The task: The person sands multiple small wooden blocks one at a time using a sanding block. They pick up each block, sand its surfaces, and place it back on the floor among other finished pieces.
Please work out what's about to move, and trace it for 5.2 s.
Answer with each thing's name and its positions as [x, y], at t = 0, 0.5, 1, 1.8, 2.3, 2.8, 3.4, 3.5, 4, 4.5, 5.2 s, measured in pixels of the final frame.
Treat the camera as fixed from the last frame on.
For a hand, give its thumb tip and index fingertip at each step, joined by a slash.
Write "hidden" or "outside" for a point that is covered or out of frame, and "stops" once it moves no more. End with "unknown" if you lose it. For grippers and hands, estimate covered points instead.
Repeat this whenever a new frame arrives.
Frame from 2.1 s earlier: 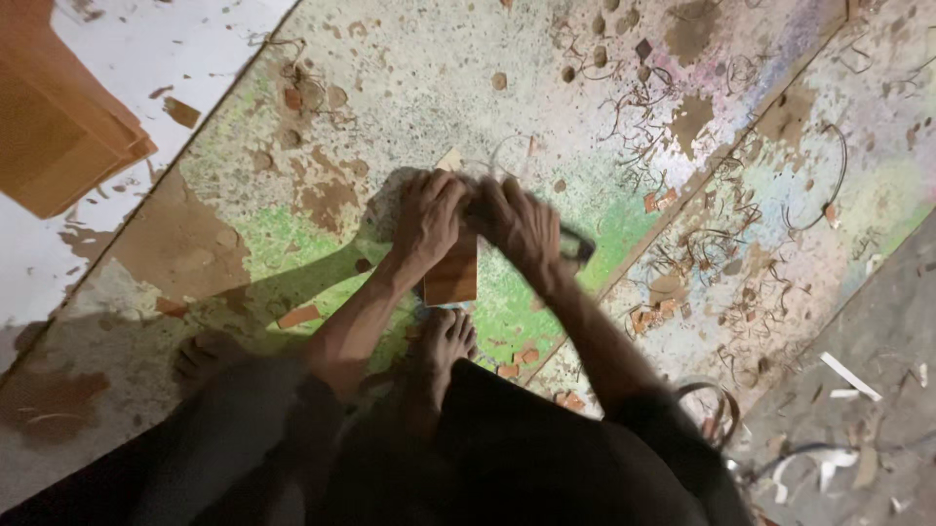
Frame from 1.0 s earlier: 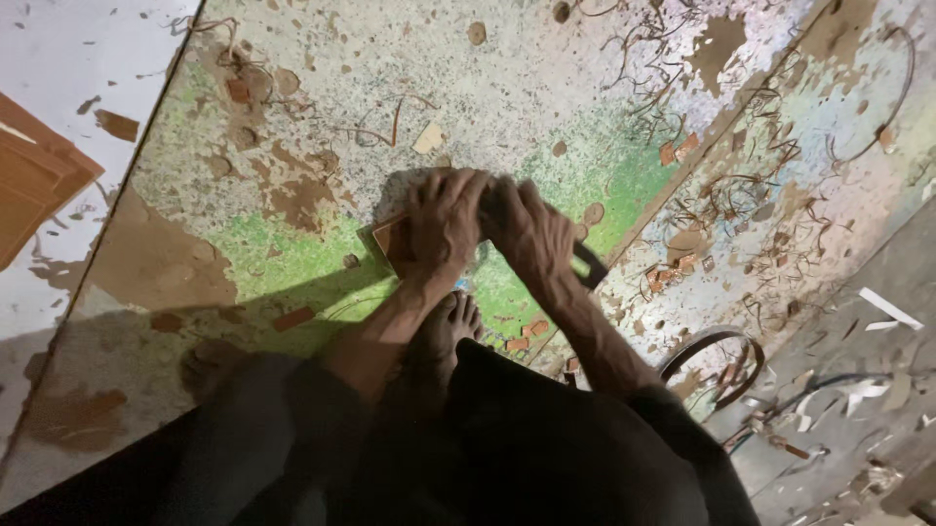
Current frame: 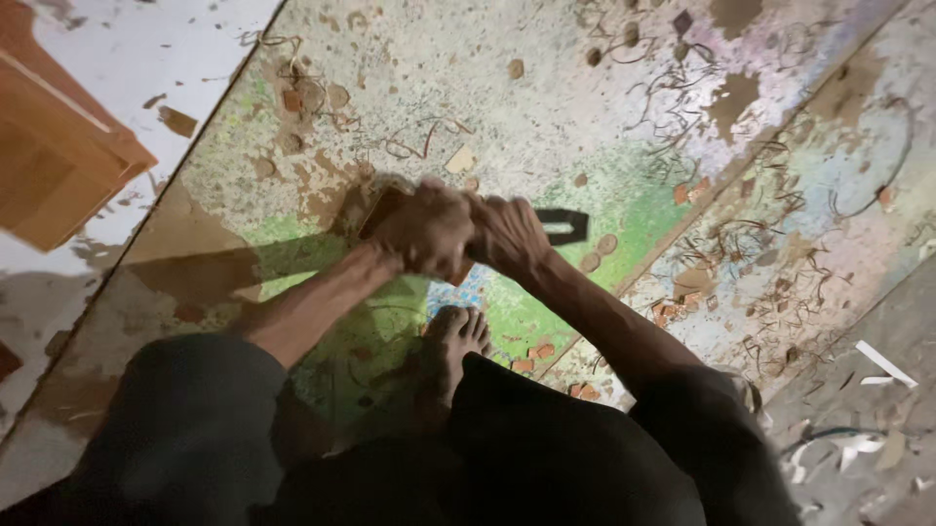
dark brown wooden block: [418, 234] [416, 212] [455, 203] [468, 225] [459, 244] [463, 263] [426, 244] [432, 240] [419, 258] [409, 264] [410, 246]
black slotted metal blade: [538, 225] [511, 314] [518, 316] [531, 293] [529, 280] [584, 222] [525, 304] [521, 310] [565, 271] [526, 306] [541, 258]
left hand: [475, 246]/[462, 239] [592, 410]/[649, 404] [492, 249]/[495, 257] [472, 182]/[490, 168] [497, 186]/[490, 182] [508, 213]/[500, 192] [489, 218]/[484, 192] [483, 215]/[482, 189] [481, 234]/[477, 202] [474, 259]/[467, 216] [463, 228]/[461, 201]
right hand: [469, 231]/[470, 194] [494, 317]/[520, 300] [497, 320]/[516, 287] [481, 239]/[509, 215] [465, 247]/[487, 226] [496, 240]/[507, 207] [474, 261]/[497, 249] [476, 263]/[503, 254] [485, 251]/[502, 233] [476, 254]/[487, 243] [465, 227]/[473, 201]

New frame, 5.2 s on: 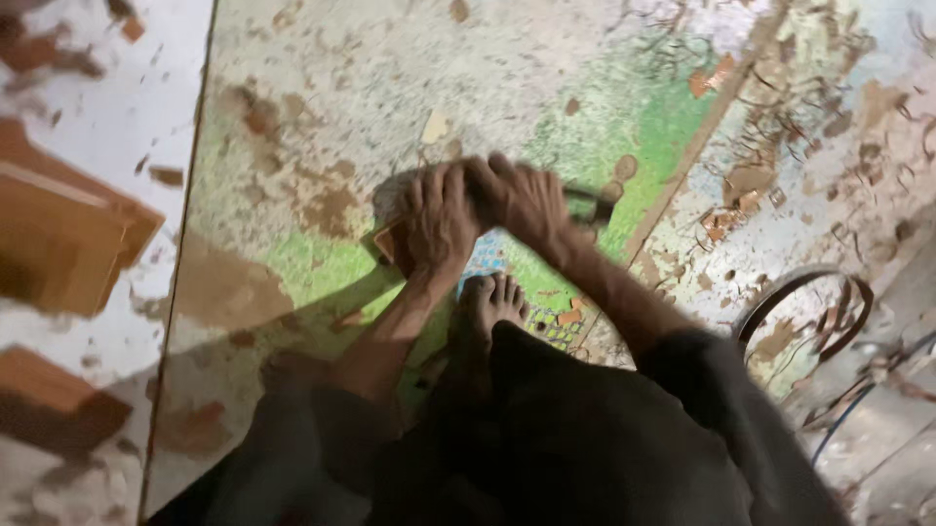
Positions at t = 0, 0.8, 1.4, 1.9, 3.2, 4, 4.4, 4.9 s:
dark brown wooden block: [424, 226] [441, 214] [470, 219] [482, 209] [464, 189] [451, 217] [447, 212] [443, 204]
black slotted metal blade: [559, 200] [561, 260] [562, 262] [559, 284] [535, 264] [571, 262] [579, 214] [576, 210]
left hand: [471, 194]/[462, 166] [516, 213]/[506, 199] [468, 164]/[444, 139] [491, 155]/[490, 144] [389, 113]/[403, 105] [497, 186]/[504, 163] [497, 172]/[501, 153] [487, 168]/[495, 147]
right hand: [471, 192]/[471, 163] [532, 268]/[575, 220] [529, 271]/[555, 221] [499, 239]/[521, 213] [477, 247]/[504, 219] [508, 224]/[533, 200] [503, 196]/[518, 172] [498, 188]/[510, 157]

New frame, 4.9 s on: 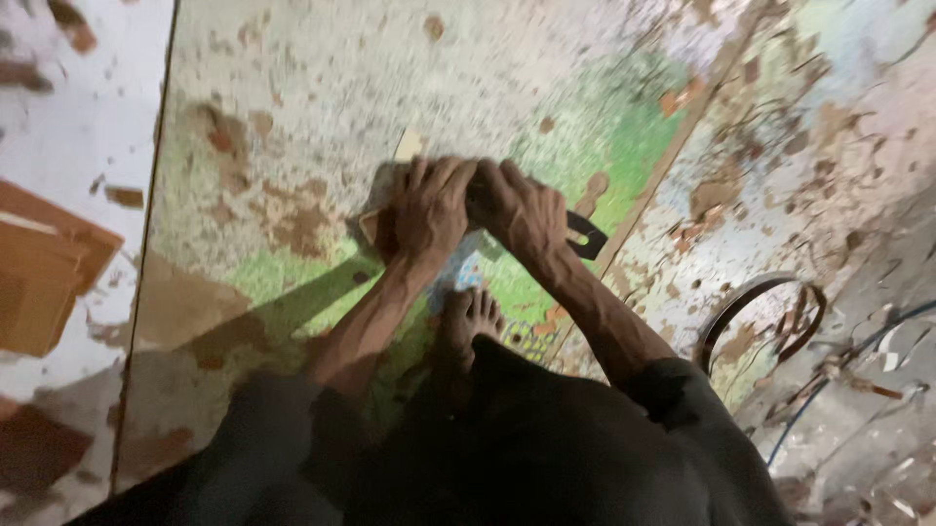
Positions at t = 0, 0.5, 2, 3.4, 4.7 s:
black slotted metal blade: [550, 222] [555, 229] [707, 155] [343, 27] [468, 24]
left hand: [462, 179]/[469, 159] [461, 229]/[471, 218] [435, 270]/[432, 293] [486, 226]/[483, 242] [500, 206]/[508, 206]
right hand: [473, 199]/[485, 169] [473, 227]/[484, 188] [700, 187]/[704, 183] [392, 102]/[421, 20] [482, 62]/[461, 16]

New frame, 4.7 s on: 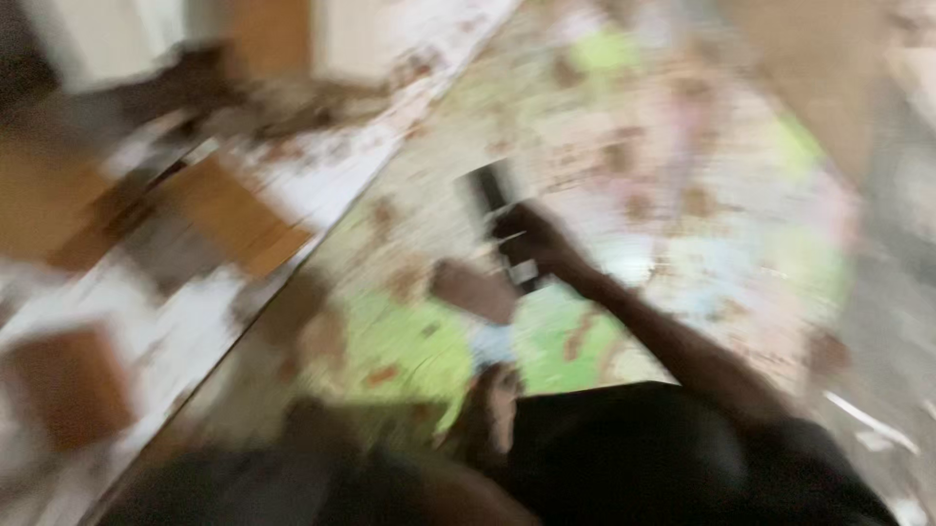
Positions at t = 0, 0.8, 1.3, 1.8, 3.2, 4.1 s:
dark brown wooden block: [474, 291] [583, 330] [598, 340] [499, 257] [310, 201] [305, 195]
black slotted metal blade: [505, 226] [571, 367] [571, 377] [515, 294] [357, 182] [340, 198]
light brown block with white underside: [231, 213] [231, 213] [231, 213] [231, 213] [221, 197] [213, 202]
left hand: [492, 369]/[498, 372] [545, 324]/[543, 302] [558, 337]/[583, 314] [476, 291]/[466, 294] [294, 180]/[195, 154] [238, 200]/[163, 176]
right hand: [510, 245]/[500, 223] [591, 342]/[579, 345] [592, 346]/[579, 346] [496, 283]/[497, 257] [328, 185]/[323, 165] [302, 197]/[311, 155]

